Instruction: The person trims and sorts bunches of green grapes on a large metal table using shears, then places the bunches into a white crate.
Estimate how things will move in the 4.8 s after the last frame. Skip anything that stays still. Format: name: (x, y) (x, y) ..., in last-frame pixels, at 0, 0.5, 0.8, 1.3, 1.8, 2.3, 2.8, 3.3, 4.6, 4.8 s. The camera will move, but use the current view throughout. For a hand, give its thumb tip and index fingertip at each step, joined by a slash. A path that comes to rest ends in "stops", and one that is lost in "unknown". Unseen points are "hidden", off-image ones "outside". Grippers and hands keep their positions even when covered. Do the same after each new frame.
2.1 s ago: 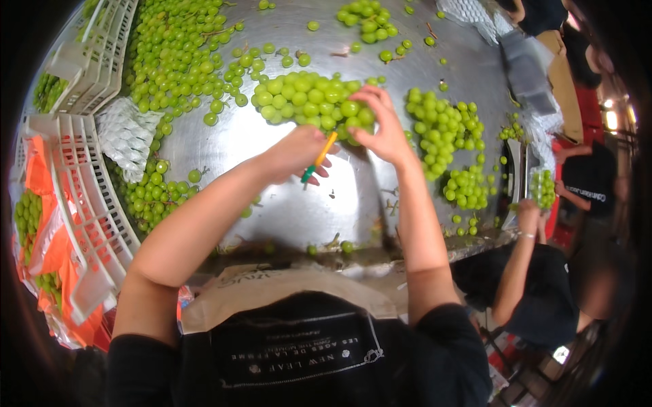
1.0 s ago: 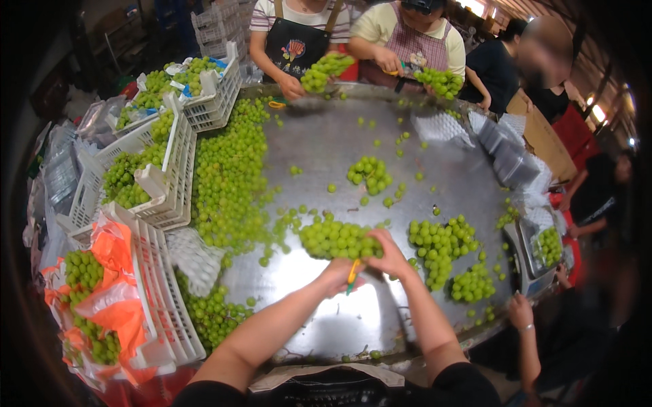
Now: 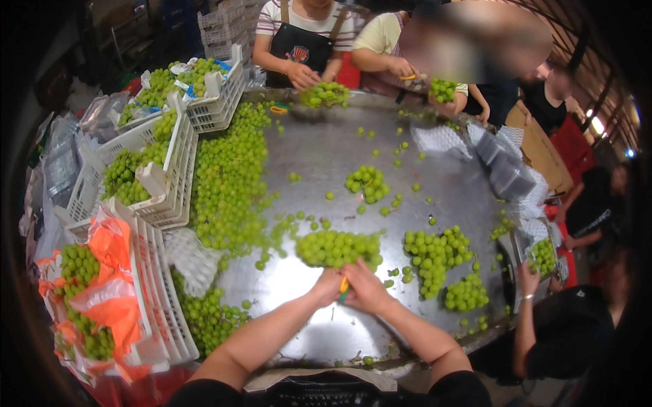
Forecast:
shears with green and yellow handles: (343, 289) (341, 290) (340, 292) (337, 293) (336, 297) (335, 300) (334, 300) (324, 318) (329, 325) (329, 325)
small cluster of green grapes: (370, 255) (370, 255) (370, 255) (370, 255) (370, 255) (370, 255) (370, 255) (370, 255) (358, 287) (370, 290)
left hand: (351, 272)/(355, 276) (345, 280)/(344, 286) (348, 278)/(351, 284) (342, 279)/(344, 285) (345, 287)/(347, 296) (343, 294)/(347, 298) (342, 291)/(344, 297) (332, 320)/(329, 325) (353, 302)/(356, 294) (347, 299)/(350, 293)
right hand: (338, 298)/(342, 273) (338, 297)/(341, 271) (337, 299)/(340, 278) (331, 298)/(339, 282) (339, 301)/(336, 282) (342, 306)/(334, 284) (341, 304)/(334, 286) (339, 330)/(330, 298) (363, 281)/(370, 284) (377, 282)/(382, 281)

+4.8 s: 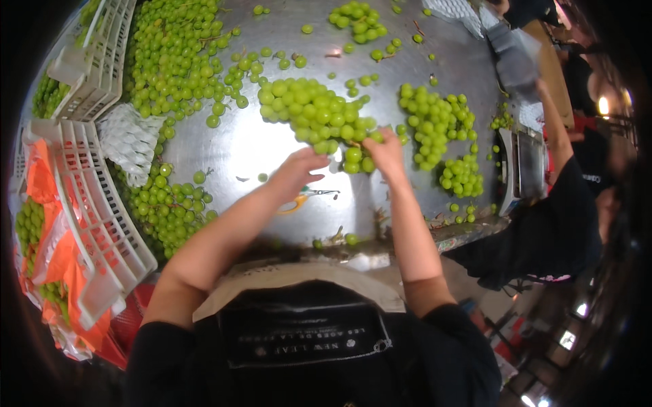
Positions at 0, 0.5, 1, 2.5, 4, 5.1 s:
small cluster of green grapes: (361, 151) (400, 164) (400, 211) (377, 221) (334, 178) (375, 161)
left hand: (328, 160)/(330, 152) (322, 162)/(328, 154) (342, 179)/(346, 135) (348, 177)/(352, 159) (307, 130)/(340, 119) (278, 198)/(284, 182)
right hand: (365, 140)/(369, 140) (405, 152)/(395, 140) (397, 164)/(380, 149) (402, 149)/(356, 136) (360, 187)/(366, 143) (393, 152)/(361, 125)

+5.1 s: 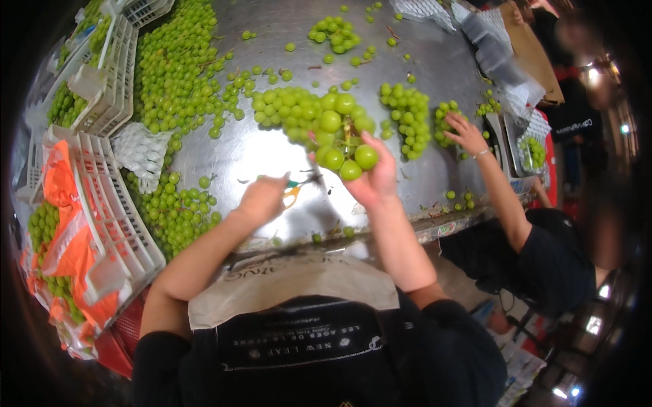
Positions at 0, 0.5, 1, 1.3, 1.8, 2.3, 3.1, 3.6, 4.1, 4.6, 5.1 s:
shears with green and yellow handles: (291, 189) (269, 189) (278, 181) (283, 178) (283, 181) (280, 190) (324, 199) (270, 208) stops
small cluster of green grapes: (345, 137) (350, 140) (333, 144) (321, 149) (321, 154) (318, 159) (336, 165) (347, 164) (350, 164) (371, 146) (359, 148)
left hand: (276, 199)/(281, 184) (262, 207)/(269, 168) (263, 197)/(276, 153) (266, 196)/(279, 148) (264, 197)/(278, 157) (282, 200)/(284, 178) (324, 199)/(333, 197) (272, 226)/(270, 213) (282, 204)/(279, 187) (324, 155)/(328, 129) (331, 162)/(327, 140)
right hand: (365, 133)/(337, 117) (365, 136)/(354, 116) (348, 142)/(336, 120) (342, 140)/(324, 121) (344, 141)/(322, 126) (351, 142)/(318, 145) (322, 199)/(312, 195) (366, 169)/(367, 159) (362, 162)/(358, 157) (374, 139)/(348, 127) (360, 145)/(337, 135)

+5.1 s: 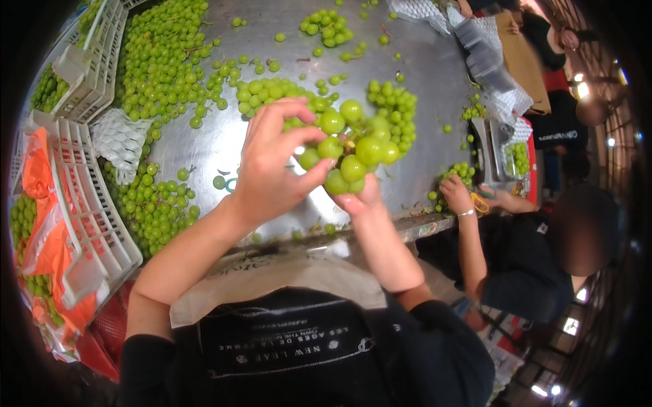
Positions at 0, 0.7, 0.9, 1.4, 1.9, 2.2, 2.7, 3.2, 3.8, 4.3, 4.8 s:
large bunch of green grapes: (277, 97) (277, 97) (277, 97) (277, 97) (287, 102) (312, 130) (303, 131) (329, 117) (374, 116) (411, 134) (428, 151)
small cluster of green grapes: (350, 146) (434, 148) (422, 139) (434, 144) stops
left hand: (323, 158)/(322, 136) (231, 157)/(228, 137) (233, 163)/(232, 143) (248, 127)/(251, 82) (269, 122)/(303, 106) (282, 155)/(304, 130) (284, 197)/(279, 124) (310, 187)/(295, 103) (341, 173)/(322, 95) (367, 215)/(346, 86) (357, 189)/(379, 141)
right hand: (352, 143)/(329, 130) (435, 150)/(433, 150) (433, 144)/(436, 149) (332, 143)/(347, 127) (306, 136)/(314, 126) (356, 127)/(357, 106) (340, 211)/(350, 148) (357, 212)/(389, 130) (356, 175)/(405, 116) (397, 166)/(399, 109) (463, 158)/(415, 107)

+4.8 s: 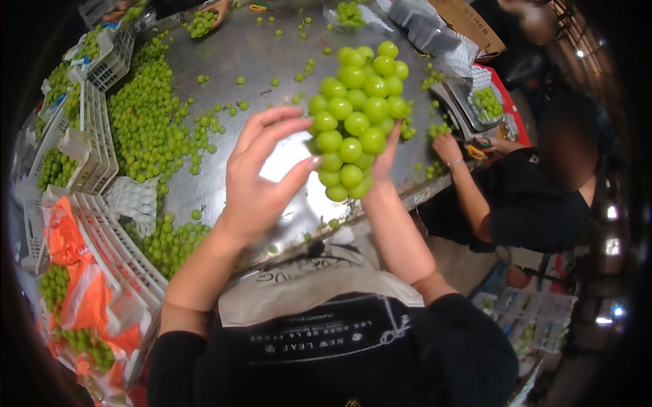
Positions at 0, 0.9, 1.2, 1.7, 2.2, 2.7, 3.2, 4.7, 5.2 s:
large bunch of green grapes: (357, 116) (335, 125) (333, 127) (318, 135) (331, 135) (292, 180) (325, 156) (343, 146) (346, 150)
left hand: (311, 161)/(309, 121) (310, 169)/(303, 152) (295, 164)/(285, 143) (293, 161)/(292, 122) (317, 182)/(297, 127) (320, 121)/(320, 104) (305, 164)/(303, 147) (311, 182)/(303, 174) (311, 185)/(303, 174)
right hand: (401, 113)/(348, 93) (374, 119)/(324, 106) (356, 128)/(331, 110) (326, 147)/(335, 112) (365, 135)/(326, 117) (325, 167)/(295, 154) (368, 138)/(324, 125) (385, 140)/(354, 125) (389, 140)/(353, 123)

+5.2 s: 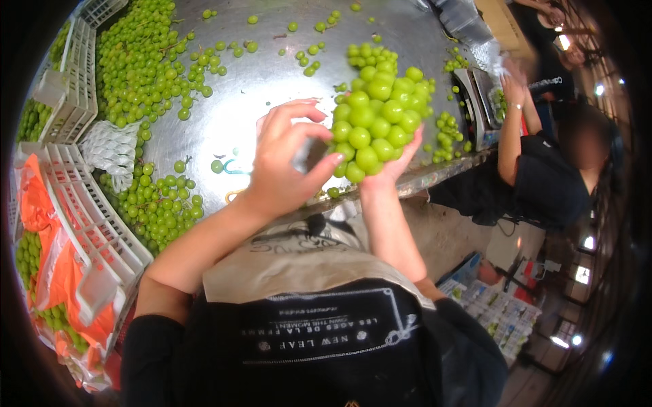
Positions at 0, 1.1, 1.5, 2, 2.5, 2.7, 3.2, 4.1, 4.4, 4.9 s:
large bunch of green grapes: (379, 120) (383, 70) (392, 104) (395, 121) (419, 127) (421, 109) (396, 54) (389, 19) stops
left hand: (331, 153)/(326, 140) (349, 162)/(319, 77) (327, 150)/(327, 95) (340, 177)/(348, 144) (271, 121)/(271, 88) (247, 122)/(244, 92) (242, 128)/(242, 103) unknown
right hand: (424, 120)/(385, 90) (454, 156)/(412, 78) (429, 110)/(380, 74) (406, 112)/(372, 93) (437, 134)/(422, 119) (440, 111)/(424, 103) (412, 50)/(404, 53) (332, 86)/(333, 63) (337, 95)/(337, 73) (330, 89)/(332, 74)

